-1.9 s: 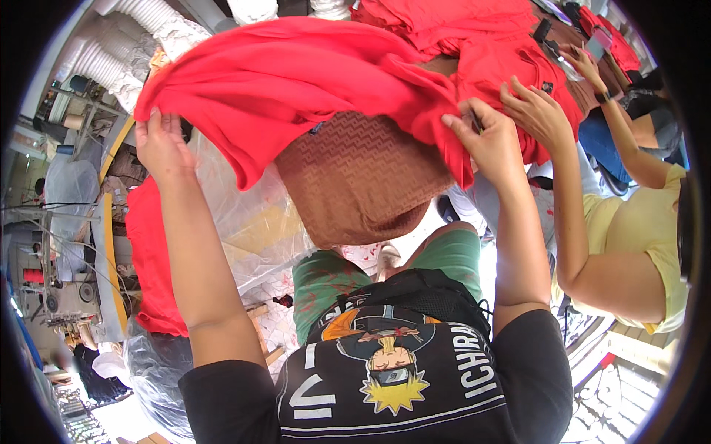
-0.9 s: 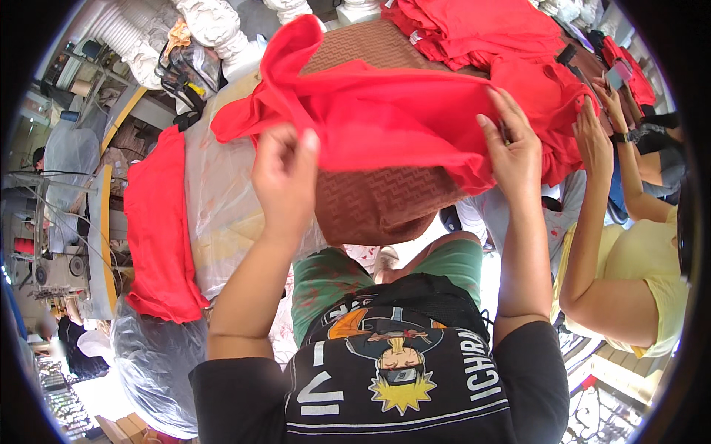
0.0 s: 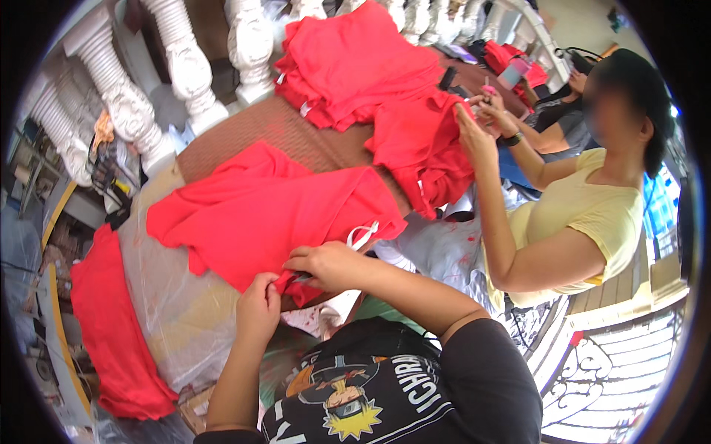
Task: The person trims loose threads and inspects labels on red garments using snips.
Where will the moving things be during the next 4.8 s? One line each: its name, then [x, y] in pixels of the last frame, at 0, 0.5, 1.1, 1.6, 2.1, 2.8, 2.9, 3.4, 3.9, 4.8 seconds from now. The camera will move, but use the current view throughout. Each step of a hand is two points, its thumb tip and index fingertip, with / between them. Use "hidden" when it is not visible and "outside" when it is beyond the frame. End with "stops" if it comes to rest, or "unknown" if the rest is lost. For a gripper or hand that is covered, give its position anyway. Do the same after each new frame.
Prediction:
red sleeveless shirt: [283, 216] [279, 215] [258, 224] [258, 226] [258, 223] [260, 228] [259, 228] [259, 229] [260, 227] [221, 245]
thread snips: [302, 275] [283, 264] [349, 220] [350, 211] [339, 225] [326, 268] [324, 269] [322, 270] [343, 241] [377, 251]
left hand: [276, 286]/[273, 276] [236, 289]/[228, 274] [253, 280]/[251, 261] [273, 270]/[280, 264] [303, 267]/[300, 254] [273, 269]/[280, 256] [272, 269]/[279, 257] [273, 273]/[281, 257] [267, 268]/[279, 252] [206, 260]/[173, 240]
right hand: [308, 283]/[289, 266] [285, 268]/[273, 258] [321, 217]/[318, 213] [317, 213]/[332, 213] [302, 236]/[319, 232] [329, 278]/[313, 261] [328, 278]/[312, 260] [326, 277]/[313, 262] [337, 251]/[332, 229] [361, 284]/[334, 273]

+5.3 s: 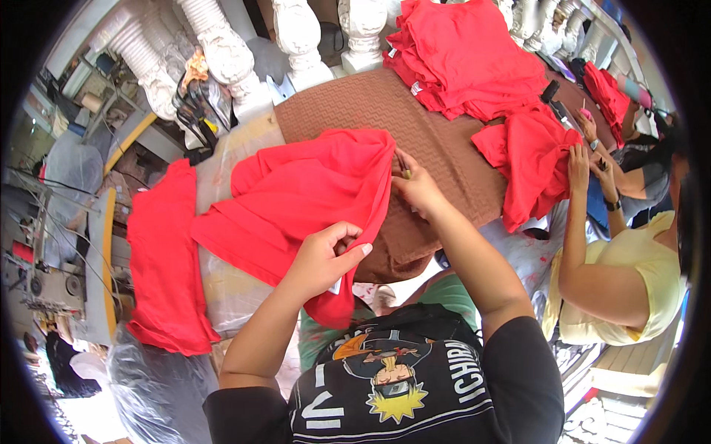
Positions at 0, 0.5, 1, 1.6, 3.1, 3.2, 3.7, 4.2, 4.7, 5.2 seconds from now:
red sleeveless shirt: [306, 205] [245, 205] [294, 58] [334, 181] [326, 193] [326, 196] [326, 197] [324, 195] [315, 190] [334, 179]
thread snips: [403, 169] [440, 96] [502, 52] [546, 179] [429, 226] [429, 226] [432, 222] [425, 230] [495, 186] [442, 212]
left hand: [363, 252]/[360, 241] [134, 229]/[134, 197] [104, 172]/[102, 151] [388, 250]/[392, 228] [400, 231]/[395, 219] [397, 229]/[393, 217] [399, 232]/[394, 216] [390, 231]/[391, 217] [278, 255]/[275, 237] [424, 229]/[425, 206]
right hand: [388, 172]/[390, 153] [382, 123]/[381, 97] [465, 43]/[469, 26] [567, 189]/[531, 163] [408, 227]/[407, 224] [408, 229]/[407, 225] [409, 222]/[409, 223] [405, 229]/[405, 221] [489, 202]/[467, 181] [442, 226]/[438, 218]

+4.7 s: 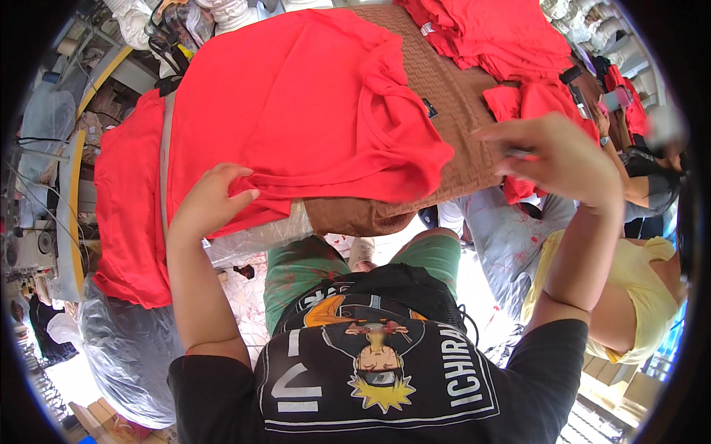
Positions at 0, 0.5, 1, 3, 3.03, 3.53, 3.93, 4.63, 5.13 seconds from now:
red sleeveless shirt: [300, 117] [324, 104] [318, 89] [322, 139] [324, 138] [311, 130] [303, 131] [310, 135] [311, 133]
thread snips: [520, 153] [445, 167] [455, 122] [480, 158] [478, 159] [427, 159] [499, 144] [419, 181] [408, 187]
left hand: [247, 189]/[246, 167] [421, 180]/[427, 155] [382, 125]/[377, 113] outside/[507, 434] outside/[496, 439] [276, 201]/[278, 177] [342, 170]/[348, 157] [348, 186]/[349, 179] [340, 173]/[346, 164]
right hand: [509, 169]/[488, 138] [443, 183]/[439, 171] [432, 131]/[435, 117] [466, 156]/[472, 150] [463, 159]/[466, 150] [423, 159]/[423, 151] [479, 133]/[480, 125] [394, 182]/[388, 174] [383, 193]/[382, 178]

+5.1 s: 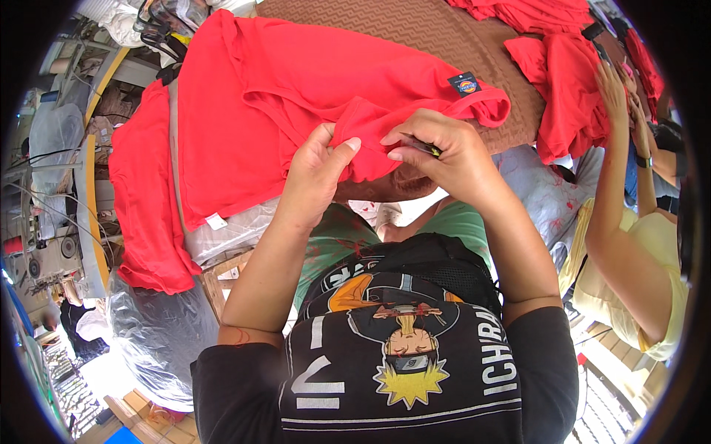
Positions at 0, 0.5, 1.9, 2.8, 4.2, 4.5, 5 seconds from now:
thread snips: [423, 145] [429, 144] [439, 143] [436, 152] [437, 148] stops
left hand: [347, 139]/[353, 129] [340, 132]/[349, 115] [393, 150]/[396, 128] [379, 145]/[383, 140] [370, 162]/[379, 163] [381, 163]/[383, 142] [371, 155]/[376, 143]
right hand: [397, 155]/[393, 138] [404, 148]/[396, 132] [414, 151]/[414, 126] [426, 164]/[433, 145] [416, 162]/[419, 138] [417, 162]/[425, 141] [428, 162]/[428, 133]

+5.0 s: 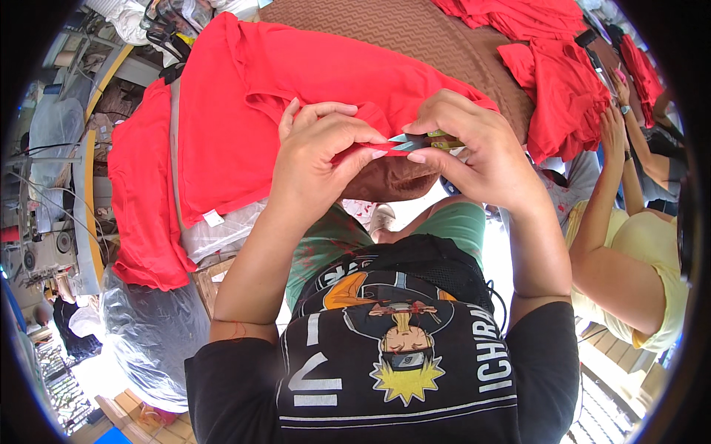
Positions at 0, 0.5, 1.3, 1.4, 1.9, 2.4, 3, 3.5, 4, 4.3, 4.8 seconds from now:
red sleeveless shirt: [306, 89] [306, 90] [296, 91] [299, 91] [295, 95] [287, 94] [255, 106] [271, 105] [265, 102] [290, 107] [301, 100]
thread snips: [428, 141] [433, 135] [431, 124] [428, 130] [440, 104] [435, 121] [407, 119] [406, 113] [405, 120] [428, 127] [438, 126]
left hand: [366, 154]/[371, 142] [365, 157]/[372, 145] [359, 139]/[342, 104] [367, 132]/[364, 94] [364, 133]/[370, 123] [366, 140]/[368, 133] [395, 199]/[395, 175] unknown
right hand: [420, 158]/[420, 132] [434, 146]/[432, 119] [400, 137]/[406, 124] [400, 139]/[407, 123] [409, 108]/[410, 115] [397, 120]/[403, 122] [386, 122]/[392, 119] [385, 117]/[391, 117] [387, 120]/[392, 119] [395, 124]/[400, 126] [405, 125]/[405, 122]

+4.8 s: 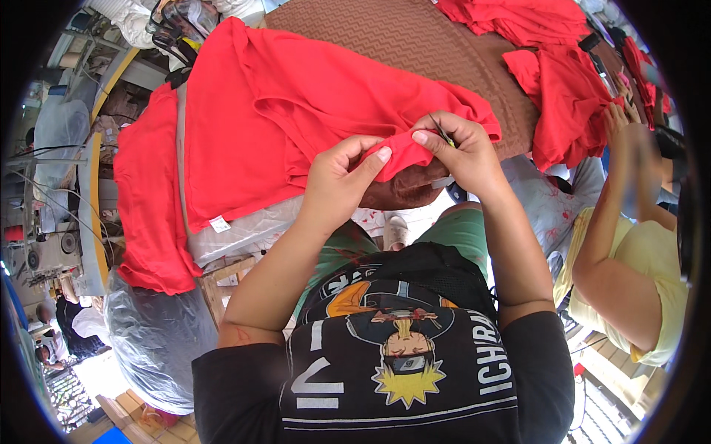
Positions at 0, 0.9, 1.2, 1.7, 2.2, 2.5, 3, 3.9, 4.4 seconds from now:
red sleeveless shirt: [309, 109] [312, 107] [311, 107] [312, 109] [308, 110] [308, 109] [307, 108] [270, 121] [258, 128]
thread snips: [444, 135] [443, 148] [439, 148] [449, 155] [453, 154] [450, 160] [462, 145] [298, 311] [534, 171]
left hand: [379, 152]/[383, 145] [392, 157]/[391, 135] [379, 146]/[377, 131] [383, 183]/[375, 169] [404, 178]/[394, 143] [390, 156]/[386, 134] [386, 158]/[387, 146] [435, 118]/[429, 114] [417, 112]/[416, 105]
right hand: [412, 134]/[412, 132] [411, 149]/[411, 131] [410, 151]/[424, 123] [416, 149]/[415, 138] [418, 146]/[418, 133] [414, 152]/[416, 141] [425, 145]/[420, 141] [289, 308]/[255, 302] [519, 192]/[475, 153]

